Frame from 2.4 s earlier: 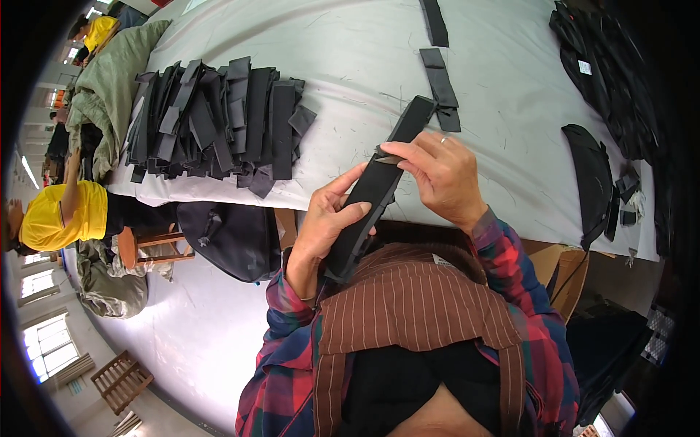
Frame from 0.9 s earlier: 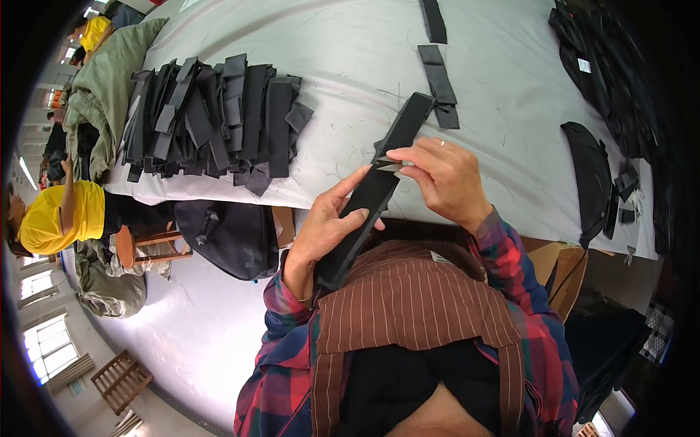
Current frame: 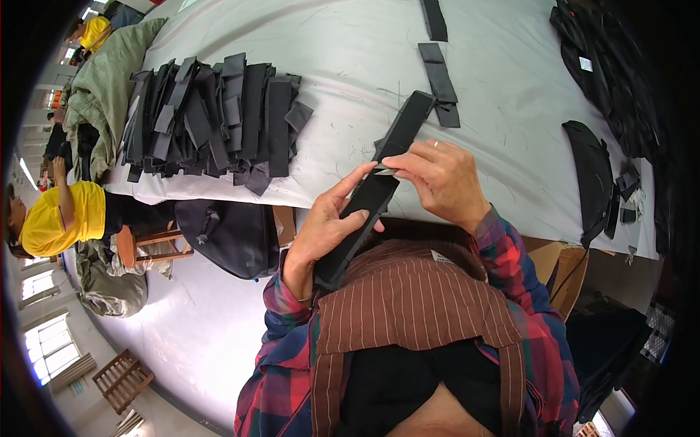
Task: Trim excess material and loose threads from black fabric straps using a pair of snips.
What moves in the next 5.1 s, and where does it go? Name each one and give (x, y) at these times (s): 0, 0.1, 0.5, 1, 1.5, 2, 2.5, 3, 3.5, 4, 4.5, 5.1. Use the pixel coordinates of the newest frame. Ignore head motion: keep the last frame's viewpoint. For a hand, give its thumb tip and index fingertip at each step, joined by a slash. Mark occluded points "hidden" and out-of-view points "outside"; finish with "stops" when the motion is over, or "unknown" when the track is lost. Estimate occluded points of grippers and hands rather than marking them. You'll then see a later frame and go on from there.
thread snips with yellow-green cord: (392, 170) (392, 171) (394, 161) (390, 210) (403, 200) (366, 192) (365, 192) (364, 195) (397, 177) (389, 178) (395, 178) (372, 187)
small bunch of black fabric straps: (358, 225) (358, 226) (357, 226) (365, 213) (355, 185) stops
left hand: (365, 217)/(372, 166) (365, 217)/(373, 167) (365, 219)/(370, 170) (362, 194)/(374, 174) (361, 186)/(347, 144) (372, 199)/(359, 146) unknown
right hand: (402, 171)/(394, 161) (401, 171)/(393, 162) (401, 165)/(394, 156) (382, 199)/(378, 192) (379, 213)/(380, 196) (374, 191)/(371, 181) (373, 188)/(375, 186) (372, 195)/(373, 187) (394, 178)/(394, 171) (391, 180)/(391, 173) (391, 180)/(389, 174) (379, 185)/(378, 177)

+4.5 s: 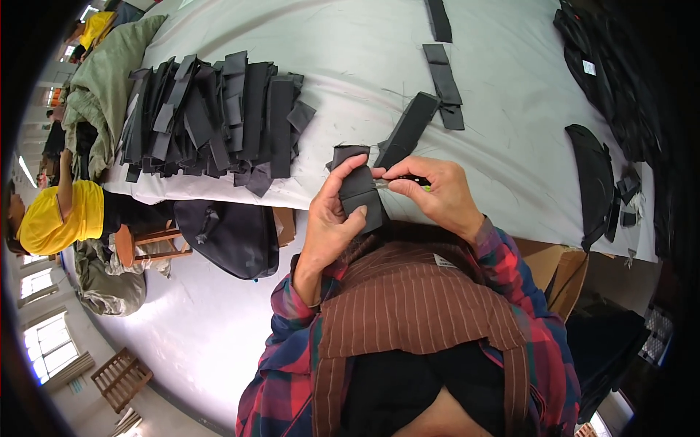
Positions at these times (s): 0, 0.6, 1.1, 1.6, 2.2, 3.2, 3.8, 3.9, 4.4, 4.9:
thread snips with yellow-green cord: (400, 181) (377, 191) (361, 196) (396, 168) (416, 187) (381, 173) (388, 178) (388, 181) (397, 177) (396, 190)
small bunch of black fabric straps: (360, 190) (361, 192) (357, 191) (364, 192) (376, 207) (377, 202) (375, 204) (374, 205) (369, 207) (367, 208)
left hand: (365, 211)/(363, 157) (368, 213)/(367, 157) (366, 212)/(365, 157) (369, 212)/(367, 157) (367, 186)/(372, 182) (363, 182)/(365, 191) (361, 186)/(363, 193) (361, 186)/(365, 192) (358, 186)/(362, 196) (357, 187)/(360, 197)
right hand: (396, 184)/(394, 177) (385, 189)/(384, 180) (371, 194)/(373, 190) (383, 181)/(382, 166) (402, 183)/(397, 172) (385, 176)/(382, 163) (400, 178)/(393, 169) (399, 180)/(392, 171) (405, 178)/(398, 169) (405, 188)/(398, 180)

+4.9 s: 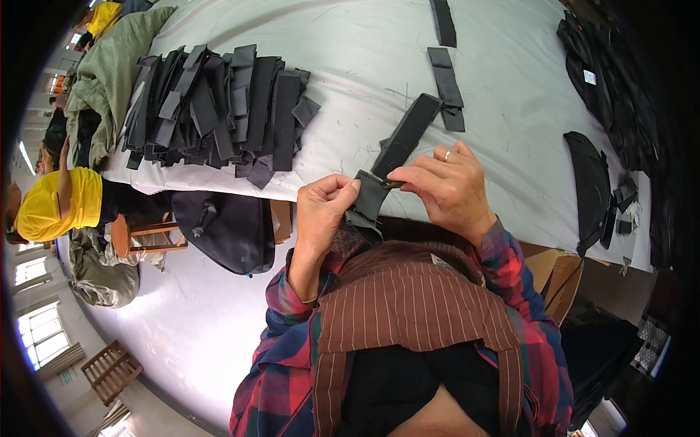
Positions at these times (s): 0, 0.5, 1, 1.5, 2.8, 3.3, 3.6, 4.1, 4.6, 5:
thread snips with yellow-green cord: (396, 185) (393, 179) (392, 183) (390, 184) (413, 183) (385, 200) (378, 200) (384, 199) (405, 182) (386, 209)
small bunch of black fabric straps: (366, 203) (365, 205) (365, 204) (364, 205) (349, 174) (352, 167) (353, 164) (355, 165) (367, 168) (352, 164)
left hand: (357, 182)/(360, 191) (357, 183)/(361, 192) (355, 181)/(358, 191) (355, 183)/(359, 192) (352, 195)/(337, 190) (365, 195)/(345, 194) (368, 195)/(352, 195) (367, 194)/(353, 193) (373, 200)/(361, 192) (349, 184)/(336, 173)
right hand: (405, 184)/(399, 175) (401, 180)/(400, 173) (404, 184)/(396, 174) (402, 184)/(394, 177) (408, 189)/(399, 175) (391, 201)/(390, 193) (383, 204)/(384, 195) (384, 203)/(387, 196) (382, 191)/(382, 173) (389, 207)/(378, 200)

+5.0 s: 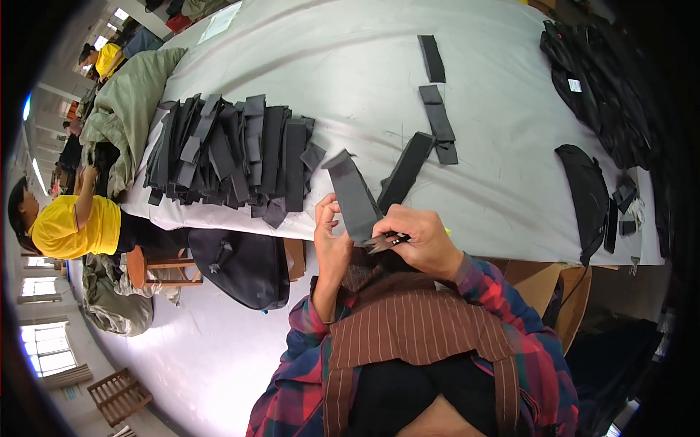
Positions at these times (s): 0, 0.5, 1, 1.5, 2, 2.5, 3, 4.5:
thread snips with yellow-green cord: (387, 240) (394, 235) (392, 205) (380, 211) (374, 207) (370, 214) (404, 168) (399, 196)
small bunch of black fabric straps: (355, 202) (354, 204) (361, 202) (361, 196) (361, 199) (363, 201) (360, 204) (369, 202)
left hand: (355, 220)/(342, 211) (354, 218)/(353, 205) (365, 223)/(362, 206) (371, 223)/(370, 212) (369, 222)/(369, 214) (368, 227)/(366, 217) (363, 234)/(357, 220) (367, 202)/(350, 175)
right hand: (390, 238)/(379, 233) (391, 232)/(381, 224) (395, 206)/(393, 197) (382, 214)/(382, 204) (378, 212)/(378, 201) (374, 215)/(375, 206) (391, 171)/(386, 170) (376, 212)/(373, 175)

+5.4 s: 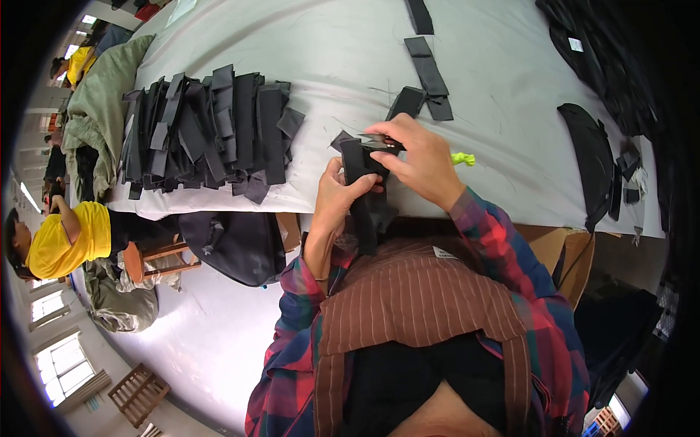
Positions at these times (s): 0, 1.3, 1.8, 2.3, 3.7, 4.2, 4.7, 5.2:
thread snips with yellow-green cord: (383, 143) (382, 189) (414, 179) (396, 179) (388, 166) (381, 178) (405, 165) (407, 174)
small bunch of black fabric straps: (362, 191) (361, 186) (373, 193) (354, 190) (366, 175) (350, 173) (368, 167) (372, 169)
left hand: (375, 175)/(360, 162) (352, 172)/(348, 200) (363, 176)/(366, 202) (336, 170)/(346, 187) (354, 168)/(329, 142) (359, 180)/(342, 154) (378, 177)/(366, 154) (379, 177)/(368, 157)
right hand: (381, 153)/(377, 134) (380, 184)/(376, 180) (391, 178)/(391, 173) (395, 185)/(389, 165) (378, 169)/(381, 160) (377, 186)/(368, 162) (408, 170)/(406, 155) (411, 176)/(409, 172)

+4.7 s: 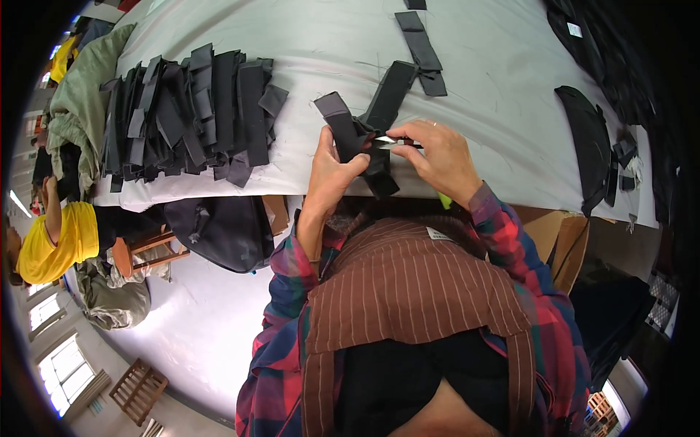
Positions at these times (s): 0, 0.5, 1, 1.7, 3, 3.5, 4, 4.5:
thread snips with yellow-green cord: (396, 142) (397, 152) (394, 152) (389, 156) (401, 133) (396, 138) (413, 133) (453, 128)
small bunch of black fabric straps: (355, 144) (360, 146) (359, 146) (358, 148) (287, 176) (245, 178) (254, 181) (58, 100)
left hand: (367, 155)/(354, 131) (368, 155)/(356, 134) (366, 154)/(356, 134) (363, 155)/(356, 129) (261, 152)/(276, 122) (211, 171)/(227, 128) (255, 168)/(228, 139) unknown
right hand: (399, 147)/(397, 131) (402, 154)/(400, 149) (406, 151)/(398, 149) (392, 156)/(395, 151) (398, 141)/(390, 134) (396, 145)/(390, 137) (408, 137)/(404, 127) (448, 128)/(448, 119)

